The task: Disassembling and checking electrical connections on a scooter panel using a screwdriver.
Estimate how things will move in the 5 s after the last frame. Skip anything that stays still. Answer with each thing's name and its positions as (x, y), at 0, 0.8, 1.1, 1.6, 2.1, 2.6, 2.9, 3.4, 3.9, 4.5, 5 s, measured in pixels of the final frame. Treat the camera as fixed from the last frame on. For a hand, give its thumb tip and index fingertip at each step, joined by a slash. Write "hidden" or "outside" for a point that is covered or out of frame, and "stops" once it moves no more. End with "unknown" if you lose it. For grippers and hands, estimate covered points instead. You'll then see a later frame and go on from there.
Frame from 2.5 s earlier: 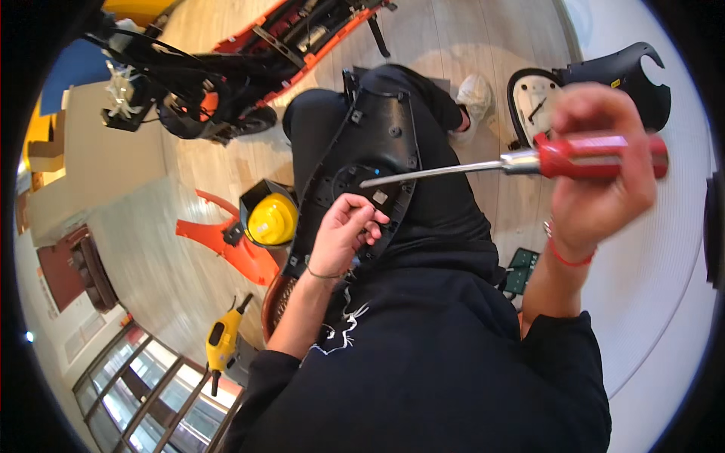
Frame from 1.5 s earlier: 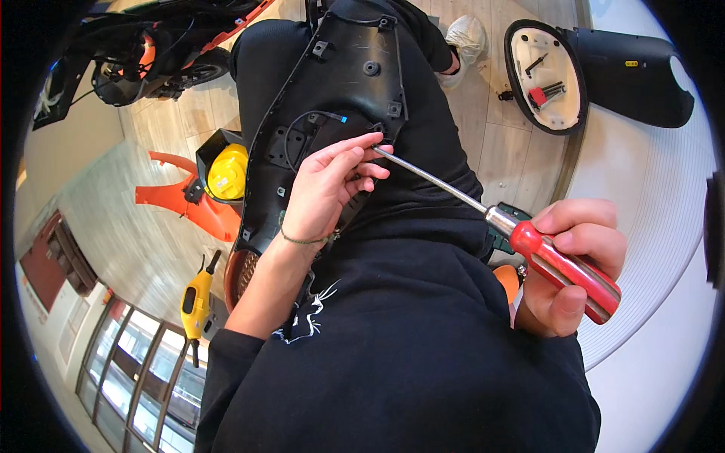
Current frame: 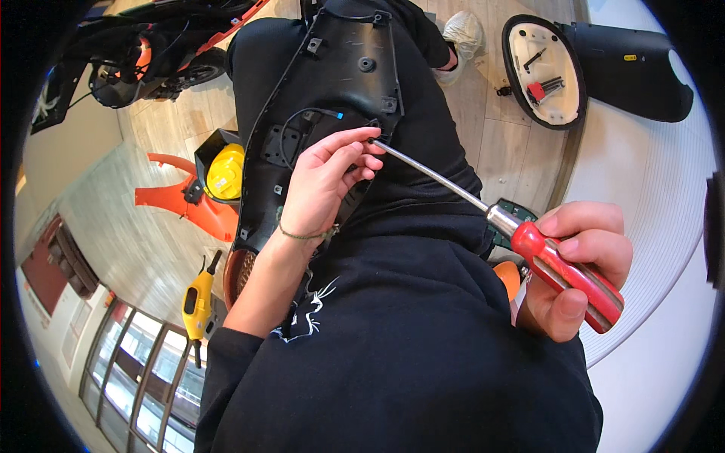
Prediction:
red-handled screwdriver: (523, 236) (521, 229) (521, 218) (503, 227) (487, 207) (494, 139) (482, 160) (465, 167) (459, 149) (441, 145) (462, 135)
black handlebar cover panel: (325, 117) (325, 117) (325, 117) (325, 117) (325, 117) (325, 117) (325, 117) (325, 117) (325, 117) (303, 159) hidden
small dark screw: (370, 139) (370, 141) (371, 140) (377, 125) (378, 126) (367, 126) (364, 129) (360, 128) (356, 127) stops
left hand: (356, 144)/(375, 130) (360, 146)/(376, 132) (362, 147)/(376, 132) (375, 134)/(383, 119) (374, 140)/(381, 120) (339, 158)/(353, 142) (303, 170)/(319, 153) (241, 182)/(254, 164) (198, 173)/(210, 160) (263, 172)/(252, 151) unknown
right hand: (565, 319)/(571, 244) (562, 307)/(568, 233) (560, 276)/(568, 214) (498, 282)/(546, 233) (490, 258)/(534, 204) (518, 156)/(601, 60) (541, 194)/(548, 131) (524, 211)/(503, 180) (515, 174)/(511, 136) (539, 190)/(503, 152) (535, 159)/(520, 124)

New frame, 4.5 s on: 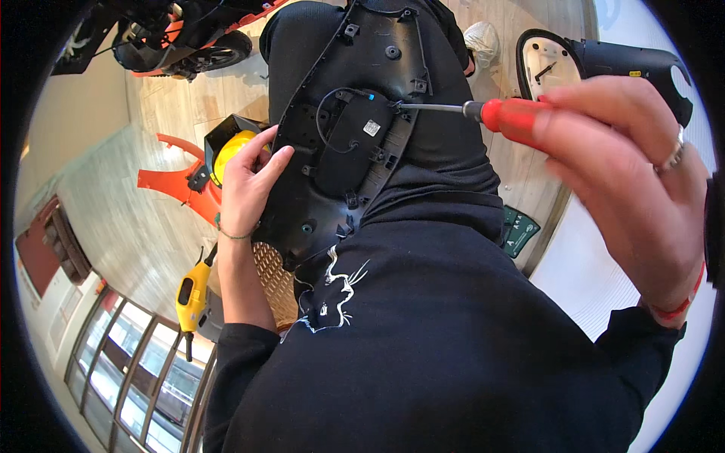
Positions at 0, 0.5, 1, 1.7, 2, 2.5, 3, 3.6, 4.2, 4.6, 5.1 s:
red-handled screwdriver: (498, 114) (507, 114) (495, 118) (495, 118) (492, 117) (505, 109) (509, 108) (499, 95) (560, 11) (469, 15) (475, 14)
black handlebar cover panel: (347, 130) hidden hidden (349, 132) (348, 131) (353, 129) (354, 129) (353, 128) (358, 126) (364, 126) (364, 125)
right hand: (572, 160)/(556, 116) (565, 138)/(557, 106) (548, 150)/(546, 97) (557, 163)/(554, 121) (545, 167)/(536, 129) (563, 142)/(562, 95) (574, 151)/(573, 95) (527, 109)/(534, 43) outside outside outside

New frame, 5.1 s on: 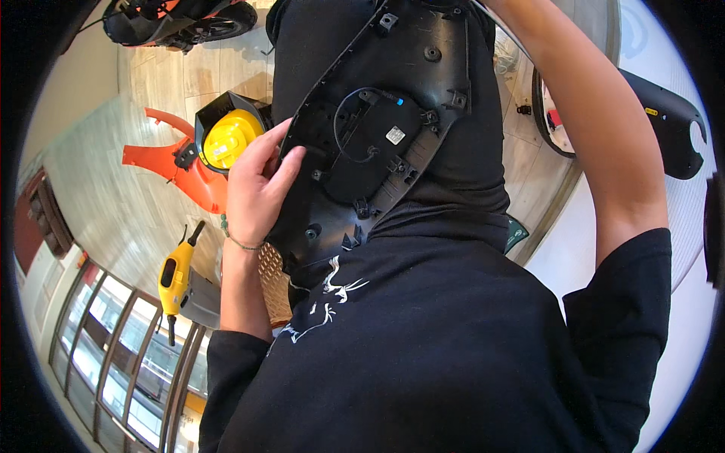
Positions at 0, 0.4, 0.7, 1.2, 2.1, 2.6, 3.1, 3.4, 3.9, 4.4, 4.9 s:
red-handled screwdriver: (504, 32) (562, 95) (605, 170) (538, 269) (538, 244) (574, 346) (456, 234) (460, 228) (536, 229) (523, 212) (524, 200)
black handlebar cover panel: (369, 133) (368, 136) (369, 162) (403, 114) stops
glossy black oblong trim cover: hidden hidden (518, 109) (434, 237) (425, 227) (504, 273) (427, 216) (420, 213) (386, 220) (401, 210) (405, 198)
left hand: (297, 152)/(288, 126) (297, 147)/(290, 120) (325, 118)/(331, 87) (367, 57)/(375, 32) (332, 228)/(328, 199) (396, 239)/(401, 205) (363, 284)/(354, 201) (359, 274)/(371, 209) (299, 242)/(333, 192) (316, 223)/(348, 181) (333, 207)/(344, 203)

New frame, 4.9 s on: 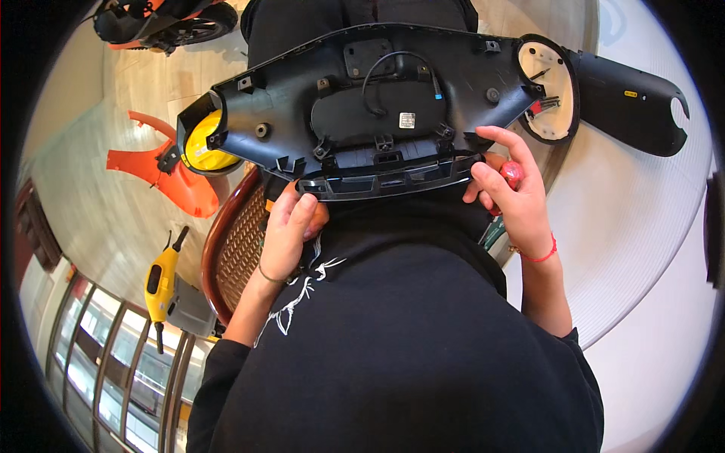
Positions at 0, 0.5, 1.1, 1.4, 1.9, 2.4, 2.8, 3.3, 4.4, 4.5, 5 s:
red-handled screwdriver: (510, 176) (504, 171) (495, 183) (496, 184) (496, 182) (495, 182) stops
black handlebar cover panel: (377, 100) (377, 100) (380, 114) (380, 111) (382, 111) (381, 111) (379, 112) (380, 114) (382, 97) stops
glossy black oblong trim cover: (386, 180) (387, 173) (385, 182) (384, 182) (386, 182) (384, 184) (381, 183) (381, 186) (397, 183) stops
left hand: (312, 193)/(324, 191) (310, 183)/(310, 216) (314, 190)/(309, 197) (313, 187)/(305, 203) (313, 188)/(312, 193) (314, 191)/(305, 202) (310, 188)/(311, 190) (262, 196)/(274, 202) (412, 132)/(429, 135) (416, 131)/(430, 133) (432, 138)/(435, 141)
right hand: (475, 170)/(479, 133) (471, 162)/(476, 136) (459, 180)/(475, 168) (460, 178)/(475, 164) (462, 174)/(478, 158) (459, 177)/(479, 163) stops

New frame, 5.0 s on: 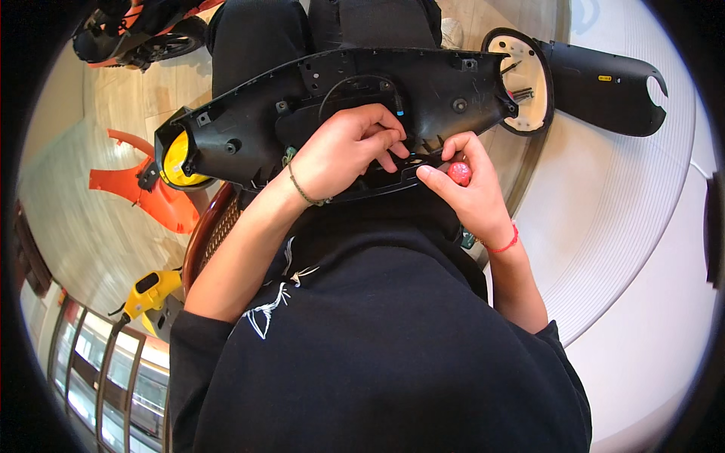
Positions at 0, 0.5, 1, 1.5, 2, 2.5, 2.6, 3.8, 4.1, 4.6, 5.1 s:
red-handled screwdriver: (459, 173) (531, 199) (572, 215) (572, 211) (574, 211) (577, 209) (579, 211) (584, 212) (584, 211) (576, 225) (578, 205)
small dark screw: hidden hidden hidden (391, 138) (393, 135) (391, 135) (392, 134) (393, 129) (393, 127) (389, 118) (393, 120)
left hand: (396, 135)/(400, 138) (398, 128)/(402, 134) (396, 122)/(404, 131) (394, 117)/(402, 126) stops
right hand: (422, 173)/(444, 159) (535, 166)/(528, 158) (649, 257)/(652, 237) (645, 258)/(647, 238) (648, 259)/(650, 242) (650, 254)/(653, 239) (651, 256)/(654, 241) (656, 259)/(659, 245) (659, 260)/(659, 244) (654, 311)/(656, 237) (675, 269)/(642, 221)

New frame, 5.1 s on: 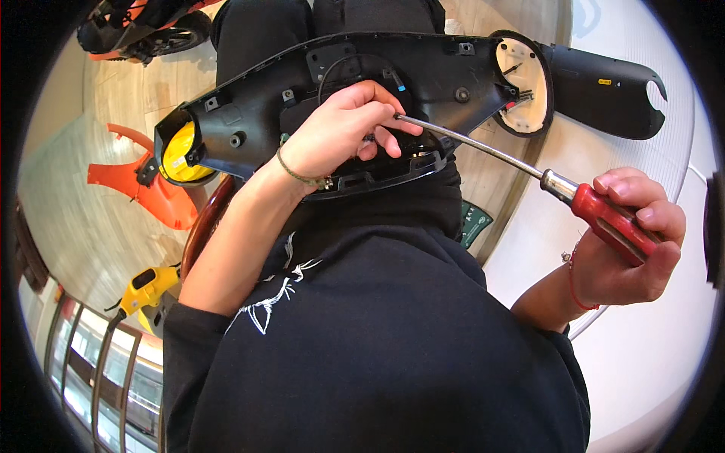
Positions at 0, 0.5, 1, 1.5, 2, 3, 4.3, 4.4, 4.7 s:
red-handled screwdriver: (580, 199) (591, 199) (557, 173) (538, 167) (517, 165) (508, 242) (507, 224) (507, 225) (510, 217)
black handlebar cover panel: (343, 83) (343, 83) (343, 83) (343, 83) (343, 83) (349, 115) stops
small dark screw: (397, 116) (409, 128) (407, 143) (407, 145) (398, 143) (389, 142) (391, 156) stops
left hand: (393, 98)/(401, 110) (403, 119)/(414, 127) (384, 135)/(405, 139) (391, 135)/(404, 138) (398, 131)/(410, 121) (350, 210)/(347, 176) (341, 207)/(348, 165) stops
right hand: (675, 262)/(643, 214) (691, 260)/(661, 212) (688, 255)/(653, 172) (686, 214)/(634, 148) (611, 202)/(593, 140) (501, 372)/(543, 381) (551, 277)/(564, 269) (553, 277)/(563, 266) (560, 275)/(568, 257)

